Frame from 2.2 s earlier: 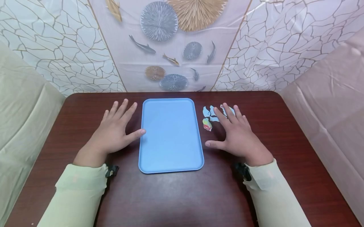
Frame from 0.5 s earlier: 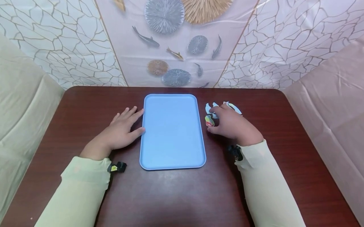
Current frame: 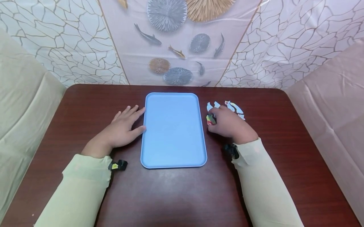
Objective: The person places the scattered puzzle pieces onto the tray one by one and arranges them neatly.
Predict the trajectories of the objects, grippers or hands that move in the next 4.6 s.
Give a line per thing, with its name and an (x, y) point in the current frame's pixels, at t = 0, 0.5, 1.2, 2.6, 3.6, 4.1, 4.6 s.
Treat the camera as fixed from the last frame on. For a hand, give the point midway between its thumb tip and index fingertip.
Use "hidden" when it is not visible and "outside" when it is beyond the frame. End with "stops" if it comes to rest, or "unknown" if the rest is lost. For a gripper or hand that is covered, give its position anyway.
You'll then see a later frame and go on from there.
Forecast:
green and red puzzle piece: (211, 119) (210, 121) (209, 124) (194, 110) (158, 106) (154, 106) (154, 107)
right hand: (213, 119) (212, 121) (211, 124) (196, 112) (160, 107) (156, 106) (156, 108)

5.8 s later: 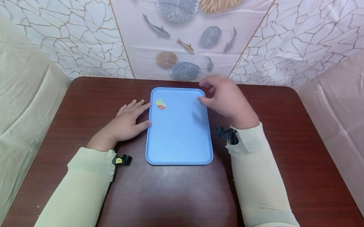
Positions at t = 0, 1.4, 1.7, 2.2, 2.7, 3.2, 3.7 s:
right hand: (203, 93) (249, 116) (249, 117) (252, 117) stops

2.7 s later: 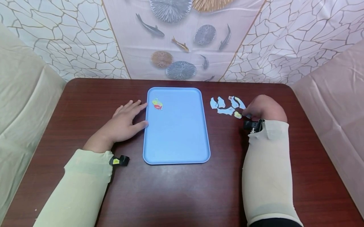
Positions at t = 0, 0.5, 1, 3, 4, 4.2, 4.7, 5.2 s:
small light blue puzzle piece: hidden hidden hidden (244, 99) (199, 81) (191, 83) (176, 94) (173, 100)
right hand: (249, 116) (250, 115) (250, 116) (248, 101) (203, 82) (195, 84) (180, 94) (176, 100)

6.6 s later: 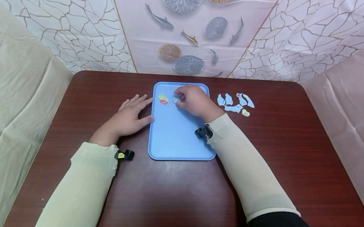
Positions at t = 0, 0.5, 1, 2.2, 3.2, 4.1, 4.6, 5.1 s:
small yellow puzzle piece: (246, 112) (246, 112) (246, 112) (245, 112) (243, 112) (237, 91) (218, 82) (199, 83)
right hand: (179, 99) (186, 95) (223, 90) (249, 112) (248, 114) (241, 93) (222, 83) (202, 84)

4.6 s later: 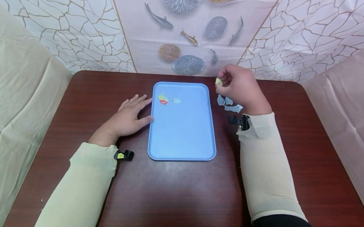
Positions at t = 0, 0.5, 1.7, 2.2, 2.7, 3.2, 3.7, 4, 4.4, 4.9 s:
small yellow puzzle piece: (218, 82) (199, 83) (189, 99) stops
right hand: (222, 83) (202, 84) (192, 99) (191, 100) (196, 96) (224, 88) (250, 89) (254, 96) (252, 103) (252, 104)

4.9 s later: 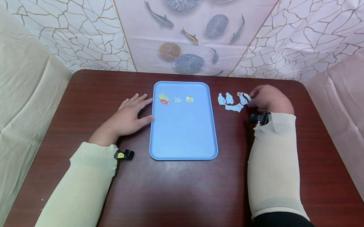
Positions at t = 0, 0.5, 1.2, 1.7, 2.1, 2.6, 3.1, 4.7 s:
long curved blue and yellow puzzle piece: (248, 97) (248, 97) (248, 92) (244, 86) (236, 85) (218, 87) (207, 88) (201, 95)
right hand: (253, 104) (253, 103) (252, 98) (243, 86) (235, 86) (219, 89) (208, 89) (203, 99)

